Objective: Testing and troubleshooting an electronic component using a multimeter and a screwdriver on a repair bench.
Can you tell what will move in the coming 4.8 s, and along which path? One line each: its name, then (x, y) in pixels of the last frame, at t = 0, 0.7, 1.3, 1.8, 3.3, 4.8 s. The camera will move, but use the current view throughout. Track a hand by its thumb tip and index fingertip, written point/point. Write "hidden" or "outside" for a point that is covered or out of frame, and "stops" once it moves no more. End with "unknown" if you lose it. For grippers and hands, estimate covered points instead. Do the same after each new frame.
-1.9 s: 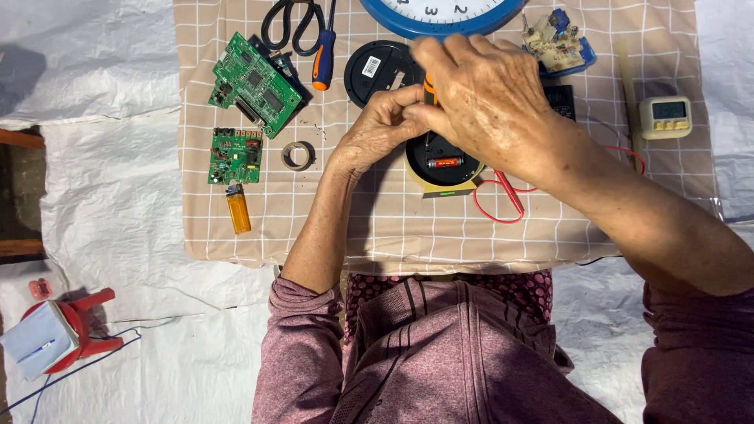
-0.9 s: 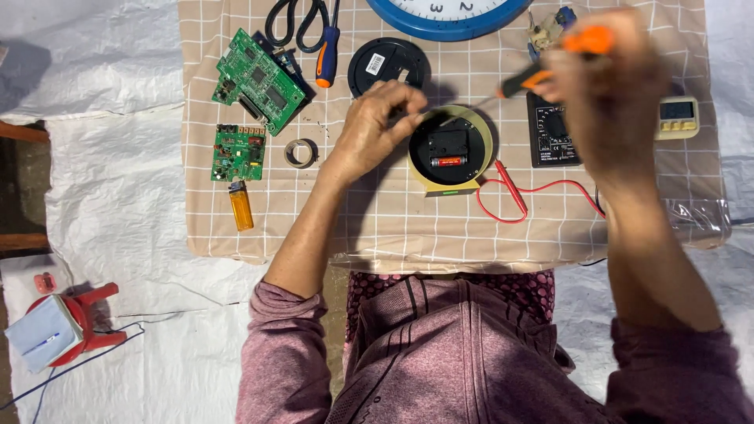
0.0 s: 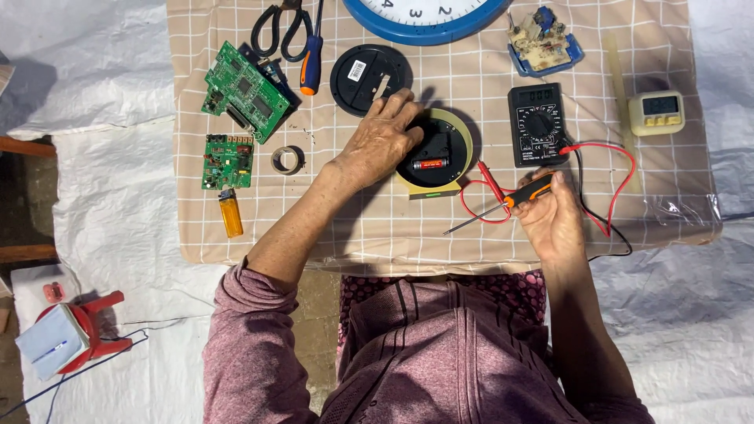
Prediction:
orange and black screwdriver: (514, 199) (524, 185) (499, 119) (444, 98) (427, 101) (409, 105)
left hand: (413, 137)/(411, 143) (413, 132)/(410, 138) (380, 129)/(384, 117) (378, 144)/(383, 135) stops
right hand: (561, 174)/(537, 176) (580, 158)/(552, 159) (529, 104)/(534, 96) (447, 79)/(456, 70) (434, 92)/(426, 61) (414, 105)/(391, 77)

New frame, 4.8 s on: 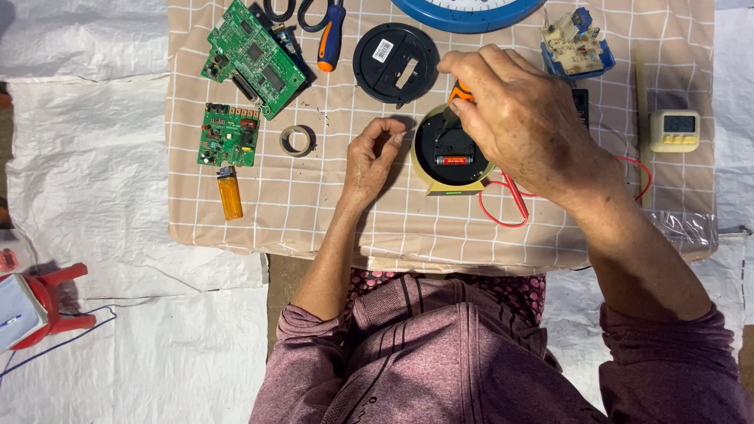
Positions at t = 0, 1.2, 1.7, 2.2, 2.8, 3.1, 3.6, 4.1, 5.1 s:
orange and black screwdriver: (458, 100) (458, 100) (466, 93) (480, 86) (553, 101) (581, 140) (599, 171) (610, 177) (624, 169)
left hand: (395, 136)/(403, 130) (396, 136)/(403, 130) (434, 143)/(430, 120) (445, 129)/(439, 126) (354, 137)/(347, 128) (378, 134)/(374, 131) (369, 138)/(366, 123) (350, 146)/(345, 141) (300, 135)/(291, 129)
right hand: (462, 101)/(444, 67) (477, 99)/(440, 57) (488, 90)/(451, 41) (509, 84)/(473, 29) (609, 101)/(606, 41) (637, 150)/(670, 89) (652, 178)/(688, 133) (675, 181)/(697, 143) (685, 181)/(708, 134)

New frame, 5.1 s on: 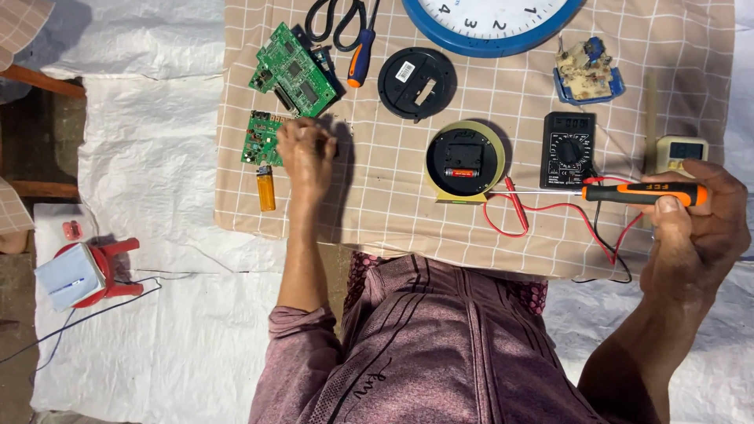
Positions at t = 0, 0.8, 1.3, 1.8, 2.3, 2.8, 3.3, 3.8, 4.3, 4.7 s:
orange and black screwdriver: (613, 192) (616, 187) (618, 184) (590, 157) (556, 152) (557, 139) (543, 140) (531, 143) (525, 143) (524, 144)
left hand: (331, 141)/(324, 135) (270, 137)/(272, 140) (334, 175)/(336, 175) (462, 197)/(427, 144) (470, 200)/(430, 140) (470, 201)/(432, 142) (473, 204)/(438, 138) stops
right hand: (665, 207)/(689, 166) (675, 194)/(690, 165) (679, 189)/(688, 180) (612, 159)/(630, 143) (564, 155)/(580, 135) (561, 136)/(577, 115) (544, 139)/(557, 118) (531, 140)/(543, 115) (533, 147)/(526, 121) (531, 150)/(522, 124)

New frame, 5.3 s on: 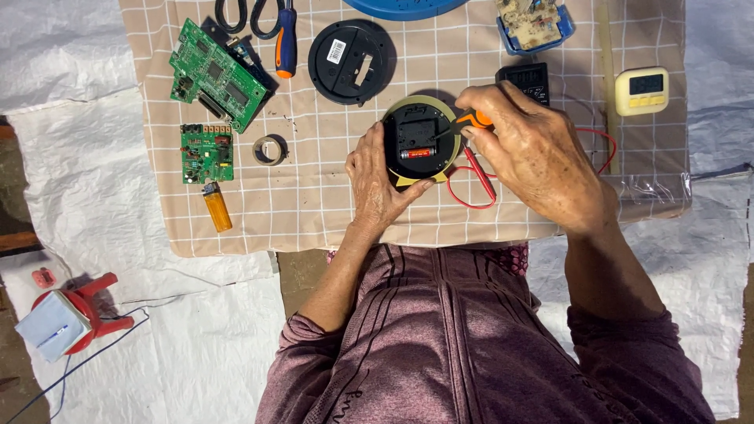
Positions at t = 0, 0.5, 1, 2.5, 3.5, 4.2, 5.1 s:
orange and black screwdriver: (462, 122) (460, 123) (460, 129) (455, 136) (461, 112) (463, 103) (451, 114)
small round yellow-green clock with open back: (419, 139) (419, 139) (419, 139) (420, 140) (419, 153) stops
left hand: (433, 181)/(381, 124) (433, 182)/(380, 125) (433, 181)/(381, 124) (434, 182)/(381, 124) (460, 139)/(462, 124) (459, 128)/(461, 124) (461, 129)/(477, 110)
right hand: (472, 126)/(461, 106) (470, 126)/(461, 108) (471, 143)/(449, 116) (479, 154)/(419, 109) (449, 117)/(480, 102) (446, 119)/(478, 82) (475, 109)/(444, 100)

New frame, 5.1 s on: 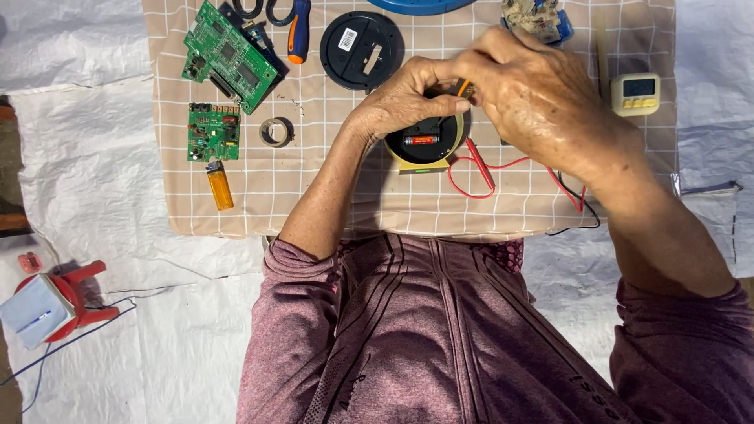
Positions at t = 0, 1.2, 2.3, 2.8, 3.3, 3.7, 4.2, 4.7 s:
orange and black screwdriver: (462, 91) (459, 81) (460, 87) (462, 75) (457, 75) (458, 79) (464, 84) (471, 99)
left hand: (470, 107)/(486, 90) (470, 110)/(476, 103) (468, 105)/(466, 106) (454, 105)/(464, 105) (465, 104)/(463, 109) (452, 114)/(462, 105) (460, 117)/(473, 102) (472, 120)/(477, 118)
right hand: (484, 88)/(456, 76) (442, 99)/(470, 52) (462, 102)/(440, 45) (449, 79)/(472, 51) (449, 84)/(470, 64) (440, 93)/(458, 62) (451, 93)/(451, 68) (454, 120)/(463, 69)

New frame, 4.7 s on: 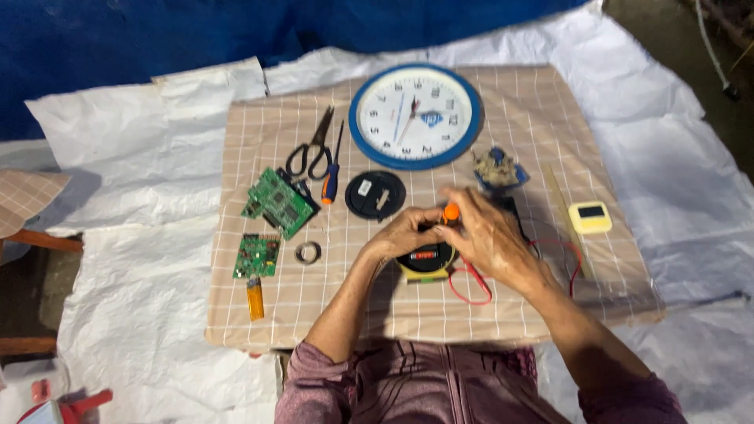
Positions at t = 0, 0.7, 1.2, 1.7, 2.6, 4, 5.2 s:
orange and black screwdriver: (448, 218) (452, 213) (453, 214) (455, 203) (444, 205) (441, 208) (444, 212)
left hand: (454, 233)/(457, 232) (456, 232)/(459, 227) (447, 231)/(455, 221) (444, 225)/(449, 210) (417, 219)/(420, 207) (426, 219)/(430, 206) (432, 222)/(437, 209)
right hand: (438, 233)/(439, 200) (442, 219)/(438, 178) (449, 220)/(443, 179) (447, 206)/(446, 192) (435, 206)/(438, 194) (432, 211)/(434, 196) (441, 215)/(437, 193)

